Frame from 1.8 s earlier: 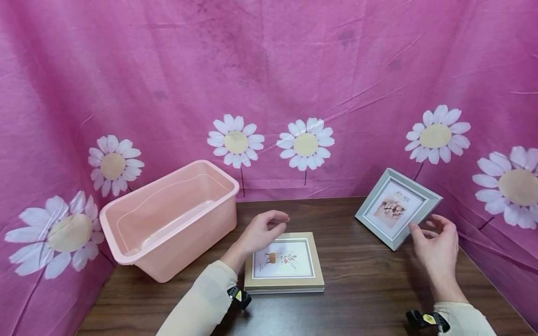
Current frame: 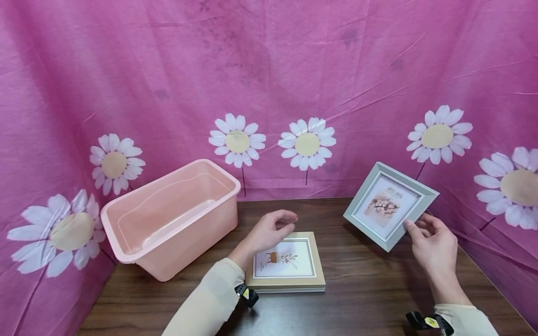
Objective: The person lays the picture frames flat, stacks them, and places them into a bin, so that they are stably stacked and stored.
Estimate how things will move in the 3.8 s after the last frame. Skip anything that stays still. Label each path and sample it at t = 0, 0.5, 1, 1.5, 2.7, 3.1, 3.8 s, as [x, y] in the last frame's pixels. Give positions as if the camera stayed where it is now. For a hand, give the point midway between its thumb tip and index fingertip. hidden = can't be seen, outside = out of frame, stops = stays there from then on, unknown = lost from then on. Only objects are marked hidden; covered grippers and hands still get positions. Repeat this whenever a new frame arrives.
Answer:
grey-green picture frame: [389, 205] [382, 207] [371, 209] [364, 212] [349, 215] [346, 216] [345, 218]
left hand: [301, 224] [306, 223] [310, 221] [316, 222] [315, 223] stops
right hand: [423, 220] [416, 222] [405, 221] [397, 222] [385, 223] [383, 223] [381, 225]

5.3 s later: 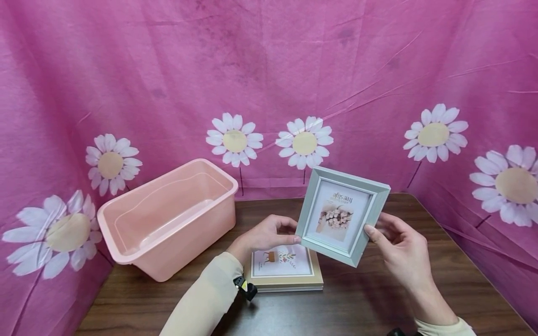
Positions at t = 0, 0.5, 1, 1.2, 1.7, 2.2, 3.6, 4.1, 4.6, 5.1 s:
grey-green picture frame: [341, 216] [338, 214] [330, 217] [327, 219] [320, 221] [313, 225] [294, 234] [289, 237] [287, 242] [284, 247]
left hand: [307, 239] [301, 232] [289, 227] [284, 227] [278, 226] [272, 227] [252, 222] [249, 218] [251, 219] [250, 223]
right hand: [377, 224] [370, 224] [376, 221] [375, 221] [376, 222] [372, 225] [349, 246] [342, 259] [335, 270] [331, 274]

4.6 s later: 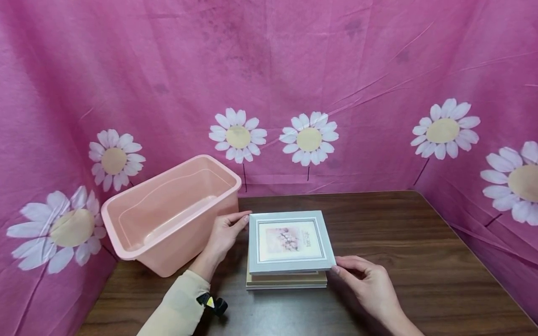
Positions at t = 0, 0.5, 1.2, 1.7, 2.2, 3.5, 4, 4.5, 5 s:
grey-green picture frame: [290, 240] [287, 244] [287, 249] stops
left hand: [254, 216] [254, 220] [254, 225] [254, 227] [250, 235] [250, 250] stops
right hand: [339, 269] [335, 273] [332, 276] [331, 278] [330, 273] [330, 250] stops

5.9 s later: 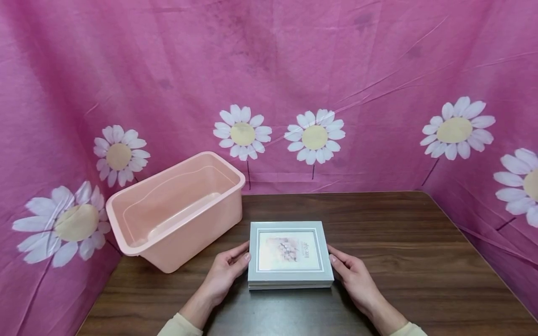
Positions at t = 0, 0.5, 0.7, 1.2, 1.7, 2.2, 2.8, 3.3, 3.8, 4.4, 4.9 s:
grey-green picture frame: [289, 250] [287, 239] [288, 233] [287, 213] [282, 192] [269, 176] [245, 162] [220, 158] [197, 165] [172, 174] [164, 176]
stacked beige and white picture frames: [290, 285] [289, 276] [290, 271] [290, 252] [286, 232] [275, 217] [253, 203] [228, 197] [208, 201] [186, 206] [179, 208]
left hand: [255, 251] [250, 241] [250, 236] [245, 217] [237, 198] [220, 184] [194, 169] [167, 171] [145, 178] [122, 193] [118, 199]
right hand: [333, 253] [334, 239] [336, 233] [339, 211] [335, 188] [324, 169] [301, 149] [274, 143] [247, 148] [222, 155] [211, 155]

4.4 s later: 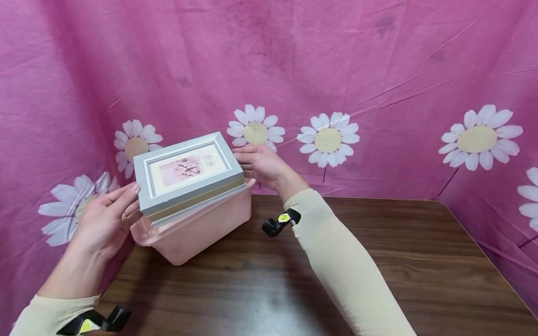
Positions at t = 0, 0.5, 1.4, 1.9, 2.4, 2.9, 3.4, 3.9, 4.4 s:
grey-green picture frame: [187, 170] [178, 172] [185, 173] [187, 176] [189, 180] [191, 180] [193, 181] [195, 184] [195, 186]
left hand: [139, 186] [135, 192] [148, 190] [151, 193] [161, 195] [163, 192] [165, 193] [168, 196] [170, 200]
right hand: [235, 153] [224, 154] [227, 159] [227, 162] [226, 165] stops

